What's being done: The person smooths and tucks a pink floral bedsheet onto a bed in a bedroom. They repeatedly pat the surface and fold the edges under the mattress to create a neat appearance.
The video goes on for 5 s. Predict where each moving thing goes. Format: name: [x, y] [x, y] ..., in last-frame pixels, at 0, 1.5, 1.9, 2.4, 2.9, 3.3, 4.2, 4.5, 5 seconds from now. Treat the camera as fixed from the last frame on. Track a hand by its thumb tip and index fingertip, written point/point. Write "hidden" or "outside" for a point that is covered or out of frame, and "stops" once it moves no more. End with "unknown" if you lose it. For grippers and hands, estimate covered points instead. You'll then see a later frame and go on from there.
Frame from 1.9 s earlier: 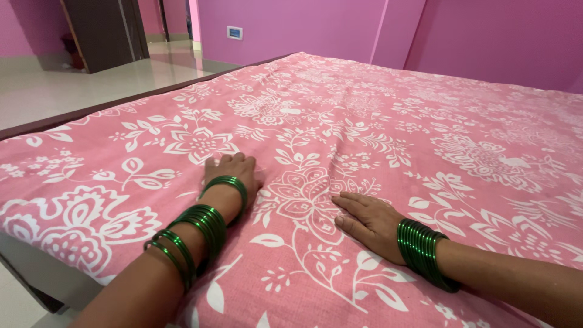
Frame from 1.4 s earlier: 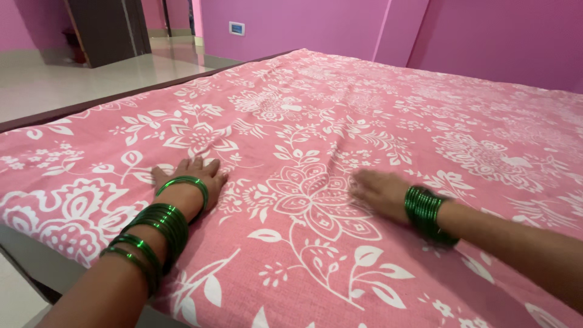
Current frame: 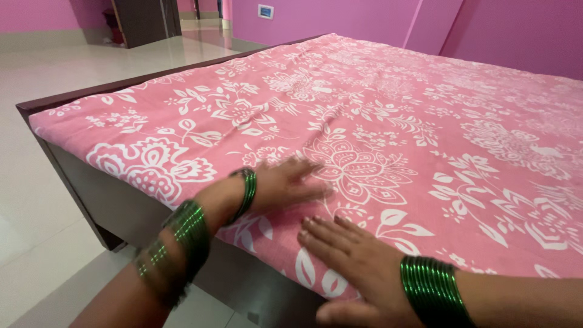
pink floral bedsheet: [373, 137] [373, 146] [376, 155] [405, 185] [405, 187] [405, 187] [410, 189] [421, 187] [465, 178]
left hand: [319, 203]/[331, 173] [273, 250]/[309, 216] [311, 284]/[329, 223] [366, 307]/[391, 239] [366, 307]/[390, 242] [385, 312]/[410, 245] [404, 299]/[414, 249] [399, 300]/[411, 250] [393, 296]/[395, 259]
right hand: [328, 308]/[309, 234] [344, 323]/[325, 249] [341, 314]/[336, 229] outside/[371, 264] outside/[388, 270] outside/[397, 273] outside/[420, 271] outside/[424, 270] outside/[410, 280]

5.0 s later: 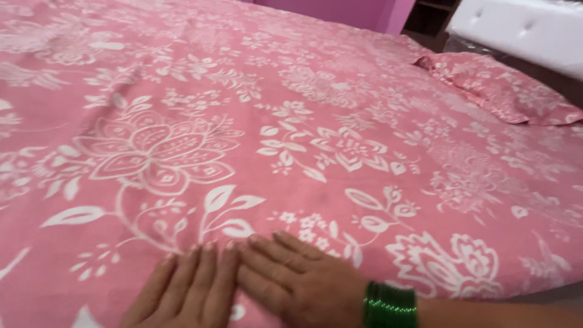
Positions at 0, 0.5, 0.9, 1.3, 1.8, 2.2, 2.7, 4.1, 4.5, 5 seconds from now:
pink floral bedsheet: [273, 132] [318, 120] [325, 123] [314, 136] [258, 106] [189, 87] [120, 91] [118, 100] [85, 82] [142, 57]
left hand: [227, 287]/[222, 245] [238, 289]/[242, 238] [282, 327]/[277, 228] outside/[273, 238] [263, 321]/[262, 239] [199, 287]/[184, 206] [21, 214]/outside outside [0, 233]/outside [30, 228]/[0, 197]
right hand: [266, 308]/[241, 262] [302, 307]/[282, 269] [310, 327]/[269, 279] outside/[282, 320] [265, 203]/[254, 163] [195, 237]/[172, 197] [131, 166]/[157, 130] [125, 180]/[156, 144] [39, 242]/[48, 198] [196, 135]/[224, 124]

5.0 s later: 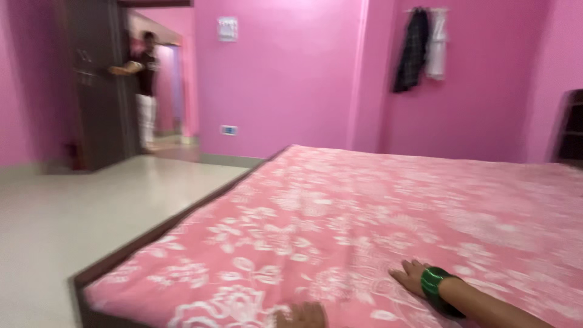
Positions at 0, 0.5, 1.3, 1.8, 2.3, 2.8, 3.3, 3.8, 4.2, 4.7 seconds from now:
pink floral bedsheet: [364, 223] [349, 226] [345, 226] [342, 230] [335, 233] [336, 228] [331, 230] [332, 239] [334, 238] [339, 240]
left hand: outside/[299, 306] [284, 288]/[275, 285] [203, 276]/[190, 276] [206, 261]/[186, 255] [194, 253]/[188, 254] [189, 249]/[182, 251] [187, 246]/[185, 249] [180, 251]/[181, 250] [178, 249]/[179, 249] [174, 253]/[175, 253]
right hand: [389, 272]/[401, 263] [255, 313]/[254, 300] [288, 290]/[288, 268] [275, 292]/[278, 272] [274, 292]/[278, 272] [277, 277]/[285, 255] [278, 280]/[289, 257] [282, 282]/[292, 260] [281, 283]/[291, 260] [289, 271]/[304, 250]

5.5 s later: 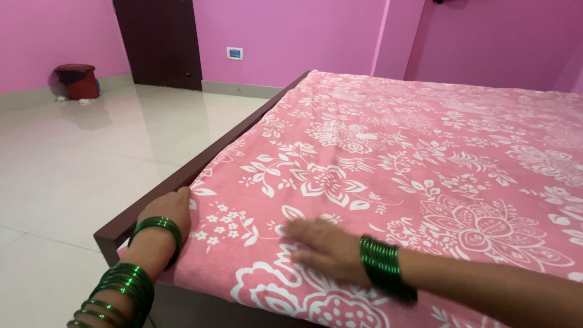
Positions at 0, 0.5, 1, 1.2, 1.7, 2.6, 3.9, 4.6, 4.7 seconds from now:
pink floral bedsheet: [396, 169] [374, 165] [372, 162] [368, 162] [346, 174] [355, 166] [351, 176] [359, 172] [360, 172]
left hand: [179, 204]/[183, 202] [180, 202]/[182, 194] [179, 206]/[181, 195] [182, 207]/[181, 196] [185, 201]/[186, 189] [160, 219]/[168, 191] [150, 228]/[162, 199] [132, 257]/[164, 215] [133, 253]/[163, 214]
right hand: [298, 254]/[288, 232] [311, 193]/[322, 182] [325, 175]/[337, 180] [339, 167]/[356, 164] [236, 229]/[231, 202] [225, 323]/[208, 254] [247, 260]/[205, 220] [251, 247]/[252, 205] [271, 219]/[281, 187]

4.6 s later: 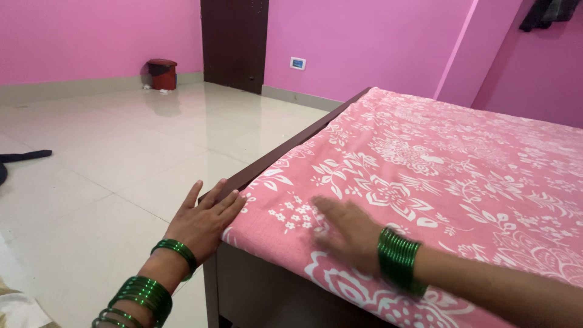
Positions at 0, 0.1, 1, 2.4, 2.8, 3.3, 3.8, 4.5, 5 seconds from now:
pink floral bedsheet: [433, 187] [432, 187] [435, 198] [466, 193] [470, 185] [475, 181] [496, 180] [475, 203] [479, 201]
left hand: [216, 224]/[244, 195] [218, 222]/[243, 193] [305, 223]/[315, 186] [336, 234]/[340, 212] [383, 234]/[369, 213] [386, 236]/[372, 214] [381, 238]/[367, 214] [379, 231]/[373, 212] [371, 224]/[372, 209]
right hand: [319, 236]/[321, 200] [338, 216]/[347, 189] [302, 288]/[300, 237] [434, 283]/[417, 249] [445, 272]/[423, 235] [403, 284]/[388, 251] [436, 227]/[431, 203] [418, 274]/[397, 237] [418, 307]/[389, 254]

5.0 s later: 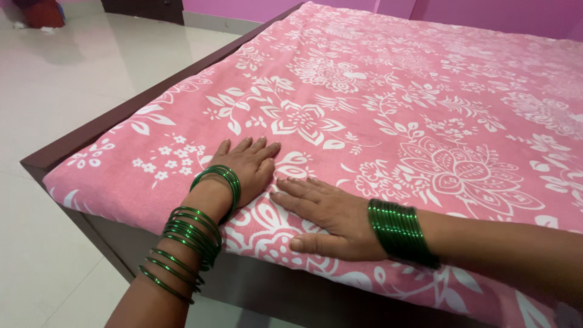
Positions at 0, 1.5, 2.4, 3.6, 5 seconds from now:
pink floral bedsheet: [369, 118] [339, 115] [342, 115] [342, 116] [283, 136]
left hand: [267, 161]/[274, 144] [268, 261]/[289, 180] [279, 247]/[294, 186] [277, 248]/[288, 189] [226, 142]/[210, 116]
right hand: [296, 243]/[276, 192] [314, 256]/[285, 201] [308, 240]/[285, 207] [300, 195]/[290, 166] [291, 121]/[297, 102]

